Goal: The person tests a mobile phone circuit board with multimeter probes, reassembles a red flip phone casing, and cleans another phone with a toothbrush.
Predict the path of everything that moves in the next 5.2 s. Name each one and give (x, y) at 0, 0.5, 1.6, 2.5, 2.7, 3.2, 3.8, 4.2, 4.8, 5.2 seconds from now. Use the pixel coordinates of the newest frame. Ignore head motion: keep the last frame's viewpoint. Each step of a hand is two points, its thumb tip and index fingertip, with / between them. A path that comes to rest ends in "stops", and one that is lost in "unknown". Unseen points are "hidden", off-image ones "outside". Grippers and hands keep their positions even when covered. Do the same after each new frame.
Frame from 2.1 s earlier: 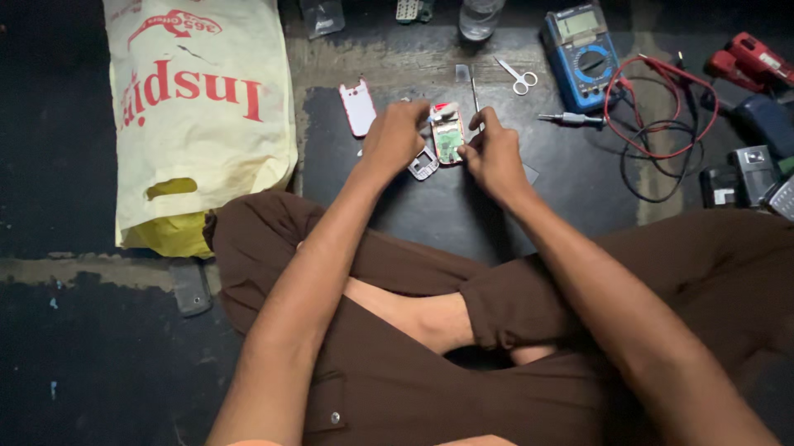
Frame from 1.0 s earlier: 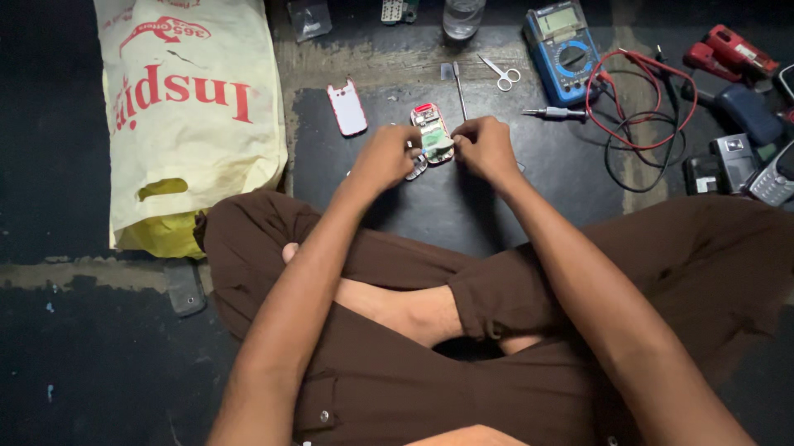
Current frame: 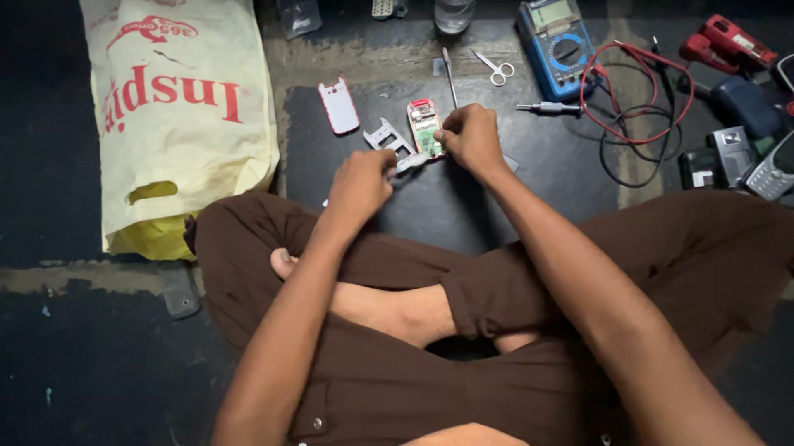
blue and white toothbrush: (397, 168) (402, 166) (494, 114) (483, 94) stops
red multimeter probe with lead: (631, 52) (631, 52) (631, 52) (631, 52) (631, 52) (655, 47) (696, 0) (661, 58) (732, 6) (611, 64)
black multimeter probe with lead: (660, 59) (660, 59) (660, 59) (660, 59) (660, 59) (660, 59) (660, 59) (699, 36) outside (647, 52)
left hand: (385, 174)/(394, 165) (389, 176)/(397, 162) (406, 124)/(402, 112) (160, 79)/(298, 55) (194, 70)/(333, 75) (318, 65)/(335, 85) (347, 81)/(354, 105) (352, 91)/(352, 100) (364, 98)/(362, 101) (408, 101)/(414, 89)
right hand: (438, 132)/(446, 127) (438, 131)/(447, 127) (486, 106)/(499, 92) (696, 4)/outside (625, 14)/(516, 37) (666, 52)/(701, 28) (696, 34)/(719, 24) (667, 67)/(707, 54) (753, 23)/(759, 32) outside

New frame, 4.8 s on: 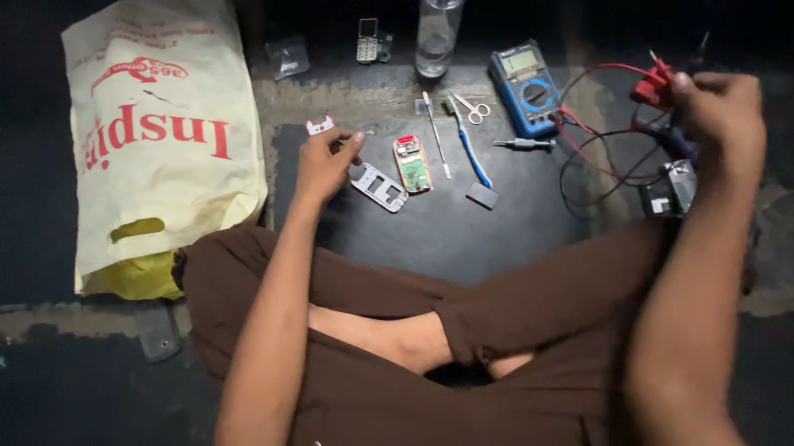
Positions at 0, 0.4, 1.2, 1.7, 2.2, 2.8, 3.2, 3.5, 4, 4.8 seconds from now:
red multimeter probe with lead: (664, 71) (573, 112) (418, 183) (419, 193) (418, 190) (414, 187) (410, 182) (408, 172) stops
black multimeter probe with lead: (697, 59) (603, 104) (462, 172) (445, 192) (444, 188) (439, 186) (438, 186) (439, 169) stops
left hand: (361, 137)/(358, 140) (405, 141)/(409, 131) (420, 188)/(416, 196) (413, 197)/(413, 198) (412, 196)/(414, 193) (406, 193)/(409, 193) (402, 189)/(405, 189) (403, 175)/(404, 177) stops
right hand: (681, 85)/(686, 91) (706, 54)/(716, 58) (462, 173)/(462, 172) (449, 191)/(452, 187) (448, 189)/(448, 184) (441, 184)/(444, 181) (441, 184)/(444, 181) (441, 172)/(440, 166) stops

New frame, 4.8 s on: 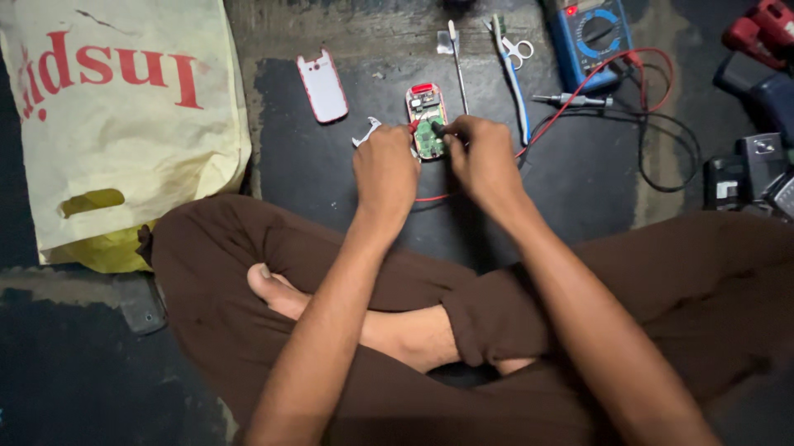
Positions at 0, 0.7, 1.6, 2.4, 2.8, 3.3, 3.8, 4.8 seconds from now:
red multimeter probe with lead: (413, 126) (413, 124) (414, 125) (415, 126) (417, 125) (417, 127) (407, 122) (421, 155)
black multimeter probe with lead: (443, 130) (445, 128) (449, 123) (449, 125) (451, 125) (450, 124) (458, 112) (449, 147)
left hand: (402, 143)/(406, 137) (406, 137)/(406, 133) (410, 131)/(409, 131) (412, 132)/(412, 128) (412, 133)/(411, 130) (412, 133)/(411, 130) (405, 132)/(404, 121) (415, 161)/(414, 151)
right hand: (451, 135)/(450, 128) (450, 132)/(449, 125) (454, 130)/(453, 119) (454, 134)/(451, 124) (454, 133)/(453, 123) (454, 133)/(452, 121) (462, 120)/(462, 110) (463, 153)/(461, 140)

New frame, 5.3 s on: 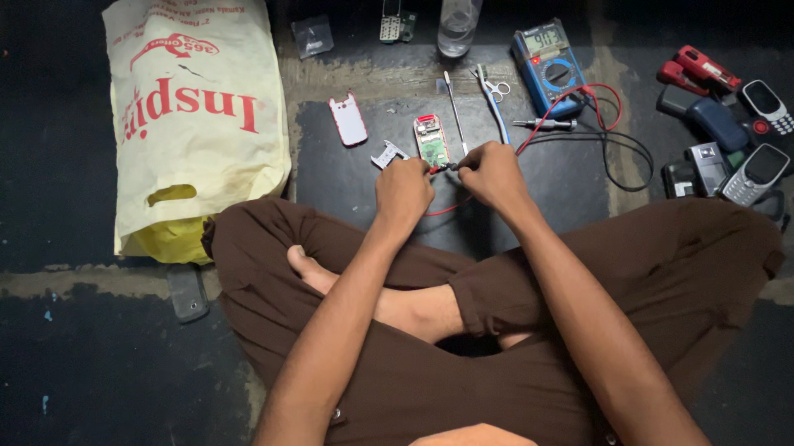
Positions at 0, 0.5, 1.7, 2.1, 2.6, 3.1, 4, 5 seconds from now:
red multimeter probe with lead: (432, 171) (433, 171) (416, 153) (417, 152) (420, 150) (420, 146) (436, 177) (436, 178)
black multimeter probe with lead: (454, 166) (454, 166) (459, 168) (456, 169) (457, 169) (459, 154) (451, 153) (451, 150)
left hand: (427, 174)/(426, 171) (427, 175)/(427, 172) (415, 162)/(415, 157) (410, 164)/(413, 157) (410, 170)/(416, 155) (414, 162)/(418, 148) (431, 182)/(431, 180) (429, 186)/(429, 184)

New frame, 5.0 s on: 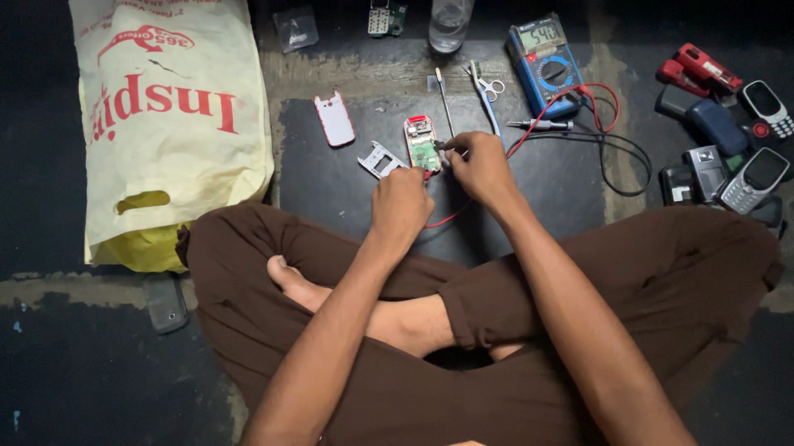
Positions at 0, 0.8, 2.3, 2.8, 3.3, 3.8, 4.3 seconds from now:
red multimeter probe with lead: (427, 175) (413, 151) (407, 142) (408, 144) (405, 141) (409, 147) (409, 147)
left hand: (420, 183)/(420, 182) (408, 160)/(410, 156) (403, 152)/(403, 147) stops

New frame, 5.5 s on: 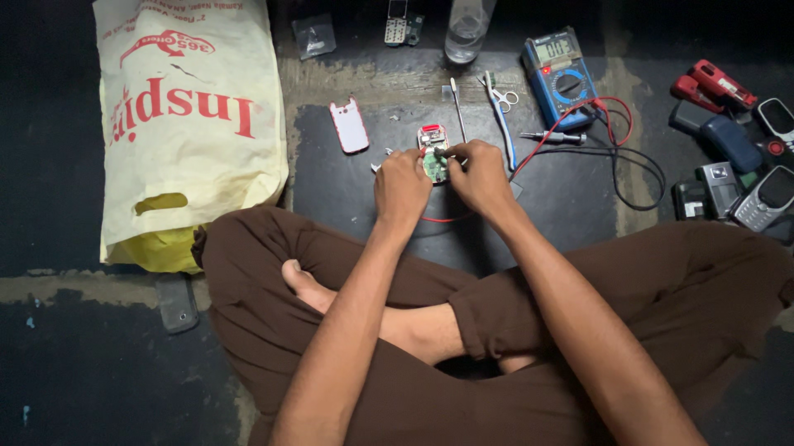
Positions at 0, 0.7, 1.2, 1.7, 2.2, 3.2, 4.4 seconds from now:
red phone body with exposed green circuit board: (434, 152) (434, 152) (434, 152) (434, 152) (434, 152) (418, 151) (413, 123)
white inner phone frame with cutouts: (382, 160) (382, 160) (382, 160) (382, 160) (382, 160) (416, 169) (396, 140)
red multimeter probe with lead: (422, 152) (451, 155) hidden hidden hidden (649, 94) (649, 94)
black multimeter probe with lead: (444, 152) (461, 123) hidden hidden hidden (653, 84) (653, 84)
left hand: (419, 159)/(420, 152) (466, 164)/(461, 131) (451, 155)/(449, 134) (375, 137)/(374, 131) (391, 141)/(368, 128) (425, 159)/(428, 152) (376, 121)/(401, 115)
right hand: (452, 161)/(449, 151) (462, 130)/(455, 133) (713, 53)/(730, 30) (768, 93)/outside (629, 79)/(663, 48) (440, 158)/(451, 147) (431, 137)/(439, 118)

